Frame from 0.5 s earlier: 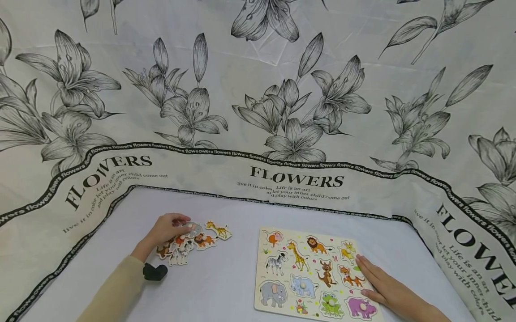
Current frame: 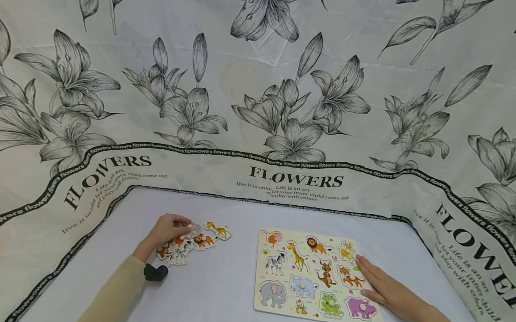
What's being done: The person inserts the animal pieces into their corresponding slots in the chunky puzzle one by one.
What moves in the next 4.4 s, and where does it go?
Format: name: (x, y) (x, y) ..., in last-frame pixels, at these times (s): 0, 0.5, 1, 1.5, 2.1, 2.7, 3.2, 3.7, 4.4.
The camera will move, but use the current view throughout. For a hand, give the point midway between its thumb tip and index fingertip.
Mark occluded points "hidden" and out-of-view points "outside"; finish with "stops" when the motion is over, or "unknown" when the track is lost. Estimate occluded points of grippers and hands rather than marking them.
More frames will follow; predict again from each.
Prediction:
gray elephant puzzle piece: (193, 229) (193, 230) (193, 230) (193, 230) (194, 228) (197, 228) (203, 231) (211, 235) (224, 240)
left hand: (200, 225) (200, 225) (200, 225) (201, 225) (201, 224) (205, 224) (210, 228) (218, 233) (229, 236)

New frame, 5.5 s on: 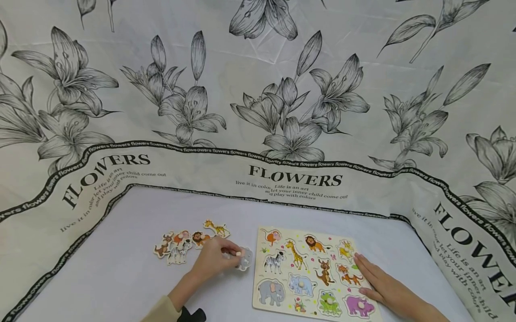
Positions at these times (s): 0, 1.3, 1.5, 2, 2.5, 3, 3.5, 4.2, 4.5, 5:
gray elephant puzzle piece: (242, 259) (256, 271) (260, 275) (267, 283) (271, 287) (274, 289) stops
left hand: (248, 253) (262, 266) (265, 269) (271, 276) (276, 279) (280, 282) (282, 285) stops

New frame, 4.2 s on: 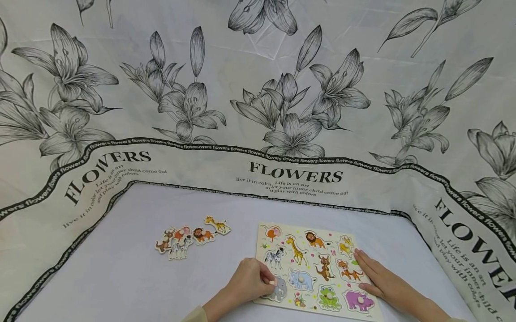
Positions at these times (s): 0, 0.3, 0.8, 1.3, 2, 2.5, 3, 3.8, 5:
left hand: (282, 283) (282, 283) (280, 283) (280, 283) (280, 283) (280, 284) (281, 282) (273, 266) (240, 249)

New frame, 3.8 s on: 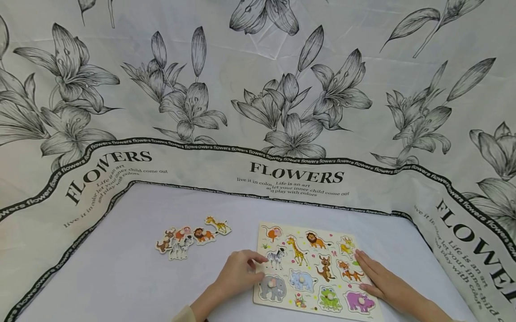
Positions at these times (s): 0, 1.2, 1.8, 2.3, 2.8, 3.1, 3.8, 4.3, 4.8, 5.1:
left hand: (274, 267) (241, 249) (224, 246) (213, 241) (199, 239) (193, 239) (188, 236) (190, 241) stops

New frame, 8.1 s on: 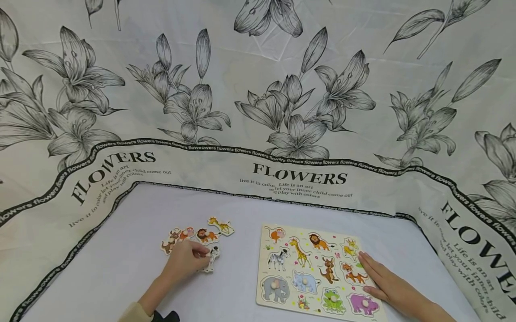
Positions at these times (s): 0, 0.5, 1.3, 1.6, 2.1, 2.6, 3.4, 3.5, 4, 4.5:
zebra puzzle piece: (209, 259) (218, 260) (235, 259) (241, 258) (252, 259) (261, 259) (272, 258) (274, 259) (278, 258) (280, 259)
left hand: (217, 255) (225, 256) (243, 254) (248, 254) (259, 254) (266, 254) (279, 254) (280, 254) (286, 253) (288, 254)

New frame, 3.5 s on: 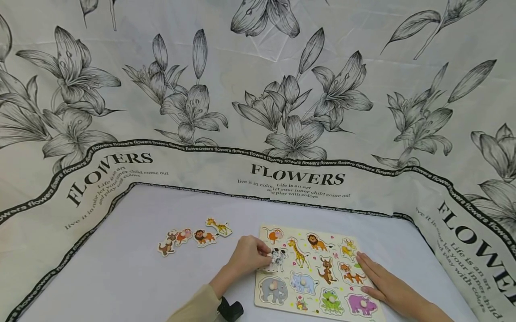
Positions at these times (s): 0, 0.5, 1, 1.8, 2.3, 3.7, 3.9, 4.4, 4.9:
left hand: (279, 255) (284, 254) (286, 255) (286, 256) (286, 255) (285, 252) (284, 251) (281, 248) (272, 246)

